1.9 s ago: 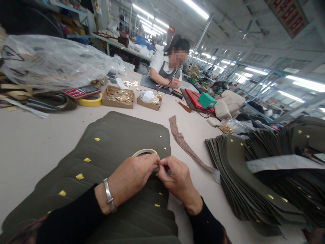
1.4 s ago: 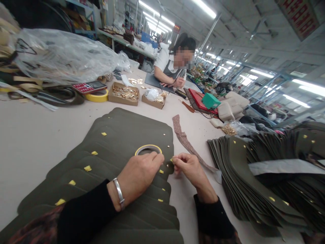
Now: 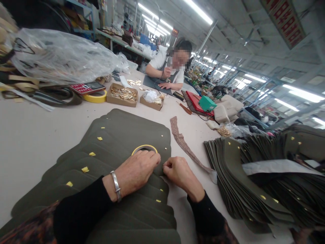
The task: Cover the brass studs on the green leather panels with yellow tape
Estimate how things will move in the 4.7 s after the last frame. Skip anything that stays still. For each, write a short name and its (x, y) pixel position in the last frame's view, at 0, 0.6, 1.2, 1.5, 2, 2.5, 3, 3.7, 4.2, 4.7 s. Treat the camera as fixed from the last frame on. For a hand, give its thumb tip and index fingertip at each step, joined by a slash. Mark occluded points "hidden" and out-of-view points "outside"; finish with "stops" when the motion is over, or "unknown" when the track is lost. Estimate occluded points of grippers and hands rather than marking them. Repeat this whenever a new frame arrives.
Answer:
yellow tape roll: (145, 153) (150, 155) (147, 154) (144, 152) (142, 153) (143, 153) (148, 150) (148, 153) (140, 146) (138, 149)
left hand: (154, 165)/(156, 168) (157, 163)/(165, 151) (158, 162)/(158, 168) (155, 162)/(156, 166) (149, 165)/(153, 168) (150, 164)/(152, 168) (158, 158)/(164, 145) (157, 159)/(157, 163) (151, 156)/(151, 160) (146, 160)/(149, 163)
right hand: (168, 168)/(165, 175) (165, 164)/(160, 162) (165, 164)/(162, 166) (170, 156)/(170, 159) (167, 157)/(166, 155) (167, 158)/(163, 160) (167, 160)/(163, 159) (166, 160)/(162, 163) (164, 156)/(163, 158) (163, 163)/(162, 167)

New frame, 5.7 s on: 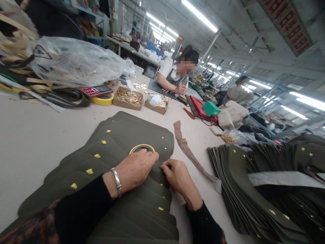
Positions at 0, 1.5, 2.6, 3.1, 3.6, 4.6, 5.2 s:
yellow tape roll: (142, 152) (147, 155) (144, 151) (141, 143) (150, 151) (142, 145) (140, 145)
left hand: (151, 162)/(153, 167) (157, 166)/(158, 169) (151, 161)/(153, 165) (151, 151)/(153, 152) (159, 162)/(167, 152) (149, 155)/(151, 158) (148, 155)/(151, 158)
right hand: (163, 166)/(161, 170) (168, 158)/(167, 161) (166, 159)/(163, 161) (165, 168)/(162, 169) (167, 163)/(161, 163) (163, 155)/(161, 158) (168, 153)/(168, 151)

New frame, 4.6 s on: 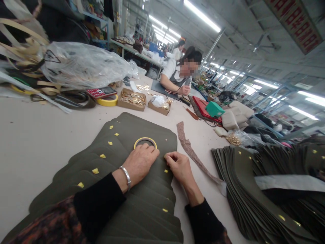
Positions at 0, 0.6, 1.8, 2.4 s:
yellow tape roll: (145, 146) (144, 146) (154, 153) (151, 153)
left hand: (152, 156)/(154, 158) (151, 156)/(154, 159) (161, 162)/(170, 149) (160, 159)/(158, 164)
right hand: (166, 156)/(164, 158) (171, 154)/(171, 152) (169, 162)/(165, 160) (166, 161)/(164, 163)

